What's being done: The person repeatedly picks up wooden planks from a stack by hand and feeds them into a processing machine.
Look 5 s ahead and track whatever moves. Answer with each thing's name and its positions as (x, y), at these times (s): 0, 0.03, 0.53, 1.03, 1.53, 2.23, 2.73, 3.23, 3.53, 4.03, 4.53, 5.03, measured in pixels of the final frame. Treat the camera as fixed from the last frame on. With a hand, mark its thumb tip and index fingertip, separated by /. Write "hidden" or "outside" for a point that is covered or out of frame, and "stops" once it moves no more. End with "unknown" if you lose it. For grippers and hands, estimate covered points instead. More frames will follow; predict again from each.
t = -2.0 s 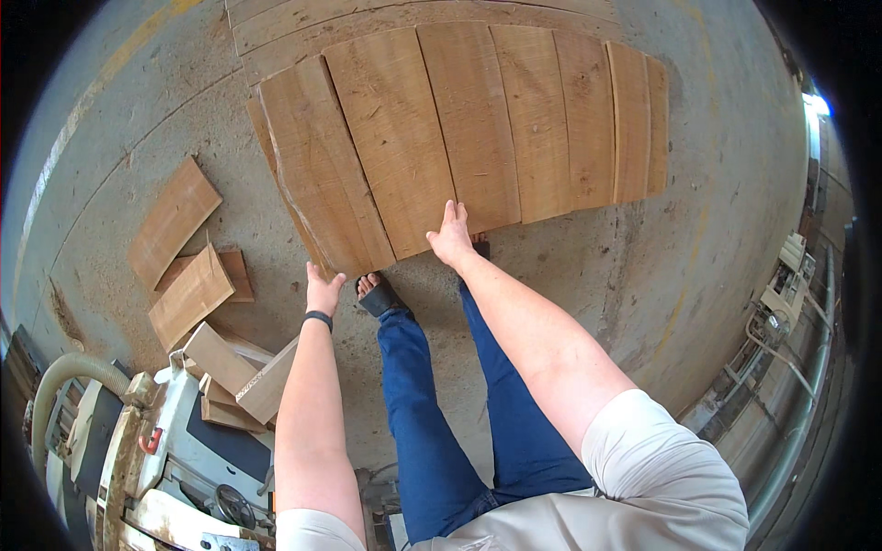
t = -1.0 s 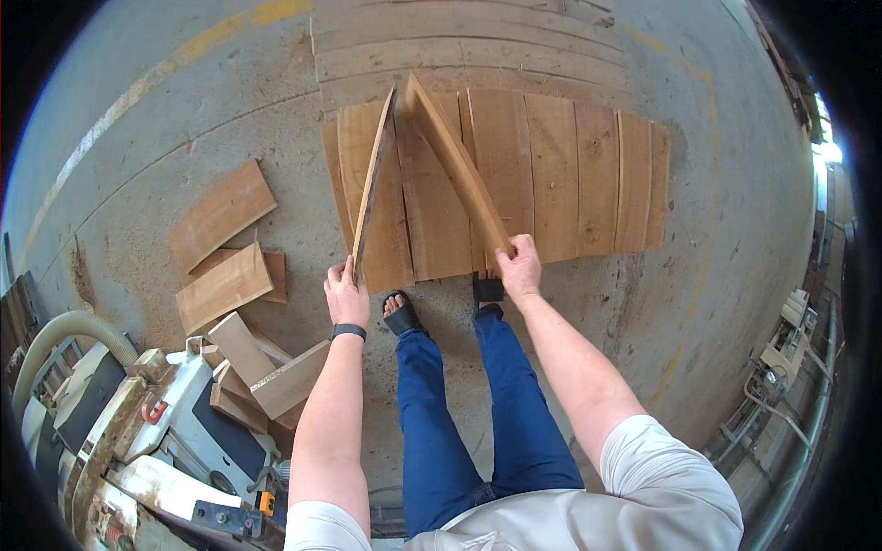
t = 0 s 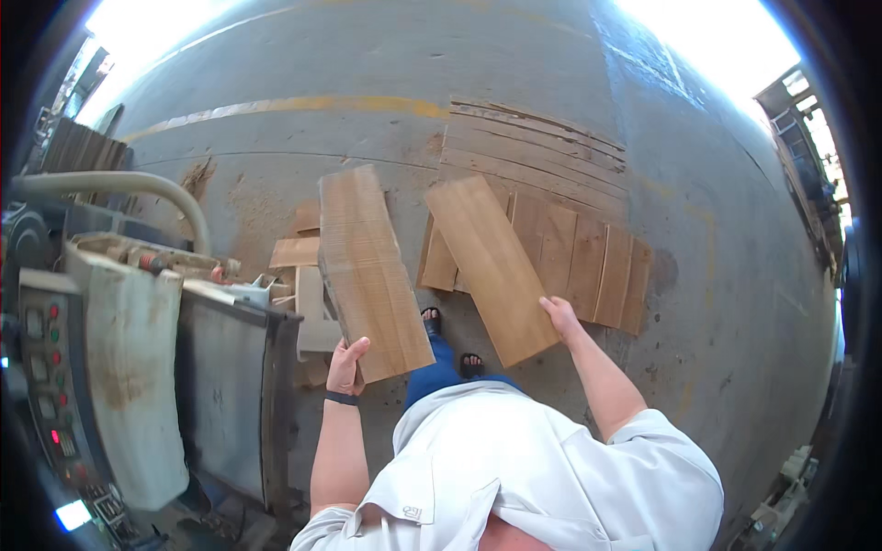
wooden plank with wavy bark edge: (369, 275) (367, 285) (286, 454) (255, 488) (237, 479) (225, 461) (200, 448) (185, 439) (180, 434) stops
wide golden-brown wooden plank: (489, 267) (486, 269) (398, 348) (294, 420) (244, 438) (222, 419) (199, 401) (182, 398) (177, 394) (171, 391) stops
left hand: (366, 340)/(366, 325) (366, 352)/(365, 335) (329, 482)/(319, 466) (310, 490)/(285, 487) (297, 473)/(270, 465) (296, 468)/(265, 456) (261, 456)/(232, 443) (243, 451)/(217, 436) (234, 445)/(208, 430) (219, 437)/(198, 430) (219, 430)/(198, 422) (235, 426)/(220, 414)
right hand: (541, 301)/(540, 309) (537, 298)/(536, 307) (469, 343)/(475, 343) (353, 394)/(362, 390) (312, 429)/(288, 403) (299, 409)/(273, 406) (256, 395)/(237, 391) (230, 393)/(216, 387) (224, 388)/(206, 384) (210, 382)/(198, 375) (207, 378)/(199, 366) (265, 379)/(257, 372)

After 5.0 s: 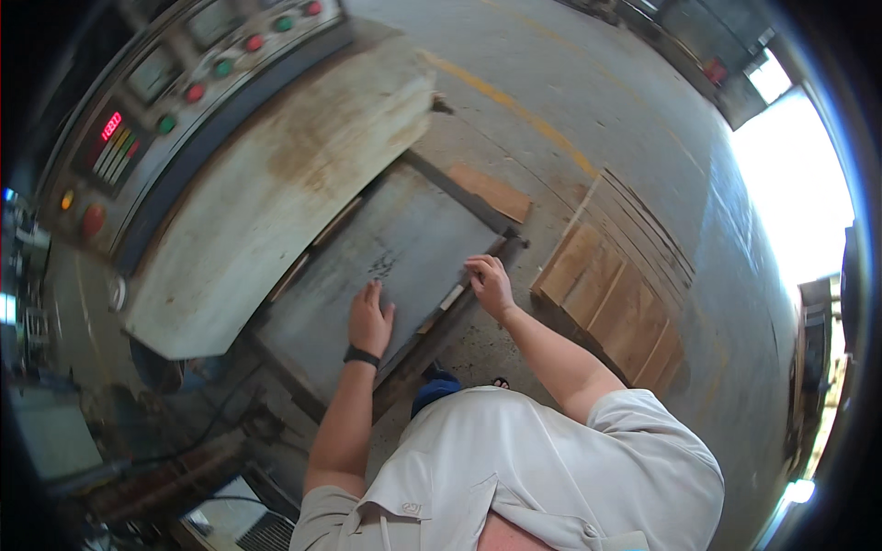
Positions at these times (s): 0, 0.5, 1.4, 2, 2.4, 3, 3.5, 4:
brown wooden plank: (614, 303) (614, 303) (614, 303) (614, 303) (614, 303) (609, 291) (629, 298) (640, 284)
reddish-brown wooden plank: hidden (655, 358) (655, 358) (655, 358) (655, 358) (653, 352) (660, 350) (660, 386)
left hand: (391, 306)/(378, 284) (521, 356)/(523, 338) (529, 344)/(525, 334) (574, 313)/(569, 307) (578, 333)/(567, 318) (575, 320)/(566, 305) (597, 326)/(592, 322) (600, 288)/(598, 283)
right hand: (473, 276)/(467, 265) (567, 436)/(570, 434) (601, 424)/(601, 423) (618, 394)/(616, 393) (629, 395)/(632, 397) (635, 379)/(648, 387) (642, 385)/(645, 389) (645, 428)/(646, 430)

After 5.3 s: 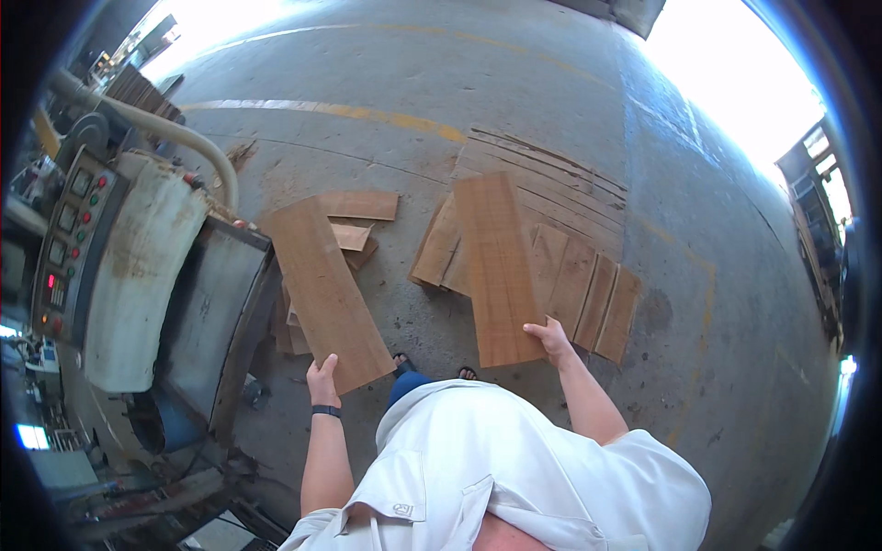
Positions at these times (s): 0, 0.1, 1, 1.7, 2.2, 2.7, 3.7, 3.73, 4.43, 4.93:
brown wooden plank: (328, 293) (305, 312) (203, 382) (188, 367) (175, 351) (164, 340) (157, 331) (157, 331) (158, 332) hidden
reddish-brown wooden plank: (499, 269) (472, 265) (233, 337) (208, 324) (194, 311) (184, 300) (169, 296) (168, 297) (172, 291) hidden
left hand: (334, 357)/(331, 348) (318, 372)/(314, 364) (239, 415)/(242, 415) (253, 404)/(236, 388) (233, 388)/(218, 373) (215, 374)/(202, 360) (194, 353)/(182, 342) (193, 353)/(182, 342) (210, 328)/(204, 313) (251, 353)/(247, 335)
right hand: (525, 328)/(527, 316) (505, 324)/(505, 311) (275, 350)/(282, 337) (271, 350)/(249, 340) (237, 329)/(226, 324) (224, 318)/(211, 311) (204, 303)/(193, 292) (207, 303)/(198, 294) (231, 341)/(238, 335) (181, 547)/(96, 480)

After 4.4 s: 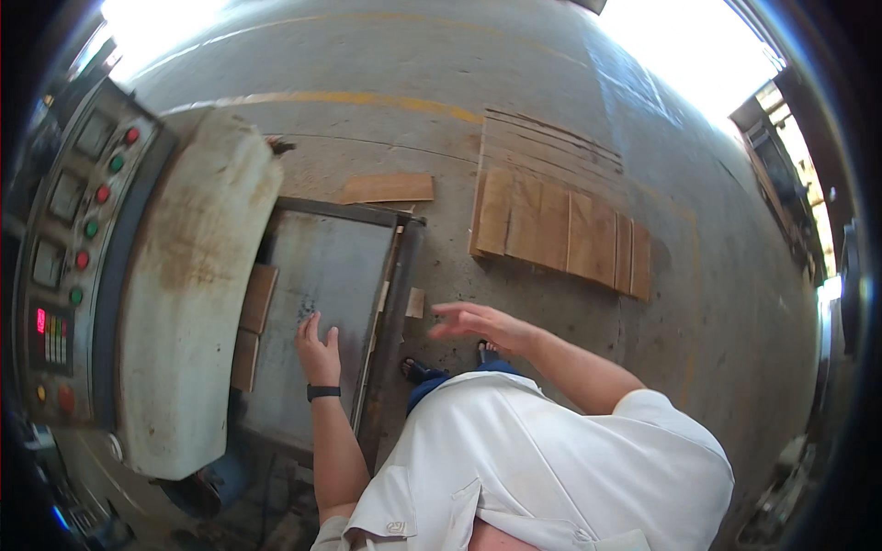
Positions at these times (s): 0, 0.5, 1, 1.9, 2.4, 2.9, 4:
left hand: (333, 333)/(317, 316) (436, 340)/(426, 319) (527, 314)/(519, 300) (559, 250)/(563, 234) (582, 256)/(589, 242) (614, 285)/(620, 272) (620, 293)/(625, 279)
right hand: (468, 319)/(441, 316) (766, 408)/(760, 450) (777, 394)/(801, 363) (785, 315)/(802, 266) (742, 280)/(740, 256) (739, 306)/(742, 291) (793, 382)/(806, 353)

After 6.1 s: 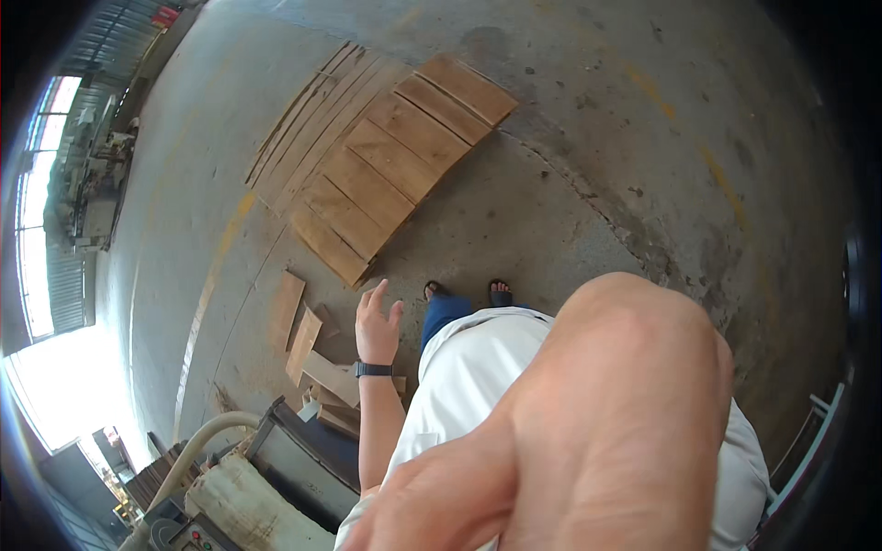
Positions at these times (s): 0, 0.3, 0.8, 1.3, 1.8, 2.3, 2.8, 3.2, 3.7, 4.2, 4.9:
reddish wooden plank with knot: (419, 134) (419, 134) (419, 134) (419, 134) (419, 134) (419, 134) (419, 134) (419, 134) (419, 134) (419, 134) (391, 128)
left hand: (397, 305)/(386, 284) (366, 291)/(354, 271) (326, 264)/(317, 244) (325, 248)/(315, 230) (336, 188)/(324, 179) (342, 188)/(332, 179) (311, 212)/(300, 201) (324, 212)/(312, 200) (335, 210)/(326, 201) (397, 230)/(391, 224) (420, 205)/(402, 218)
right hand: (635, 458)/(554, 455) (397, 429)/(64, 230) (276, 127)/(268, 103) (297, 110)/(292, 100) (278, 2)/(261, 19) outside (189, 57)/(155, 93) (180, 79)/(149, 115) (213, 66)/(191, 99) (442, 191)/(442, 191) (444, 165)/(450, 144)

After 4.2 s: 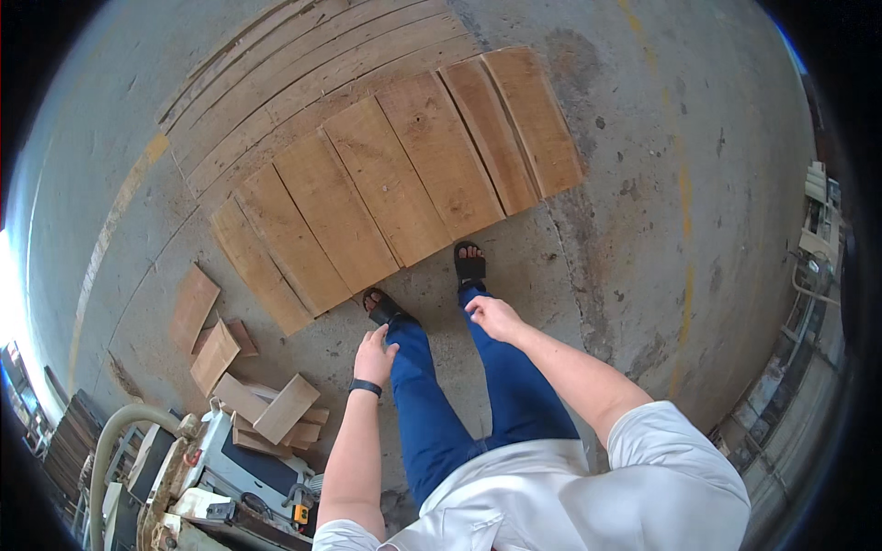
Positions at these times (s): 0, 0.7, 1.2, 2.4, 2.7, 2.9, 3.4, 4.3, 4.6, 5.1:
light tan wooden plank: (386, 182) (377, 180) (379, 180) (250, 432) (253, 486) (272, 523) outside outside outside outside
reddish wooden plank with knot: (441, 156) (429, 153) (432, 151) (561, 376) (525, 361) (500, 341) (344, 371) (266, 517) (273, 537) (270, 541)
left hand: (395, 347)/(385, 327) (412, 262)/(378, 260) (405, 257)/(399, 257) (287, 465)/(279, 448) (310, 518)/(296, 506) (330, 549)/(316, 540) outside outside outside outside
right hand: (474, 317)/(471, 310) (467, 223)/(486, 194) (469, 211)/(476, 203) (593, 380)/(599, 364) (576, 376)/(579, 358) (556, 368)/(556, 351) (430, 432)/(422, 422) (288, 531)/(277, 520) (308, 540)/(283, 544) (299, 538)/(286, 545)

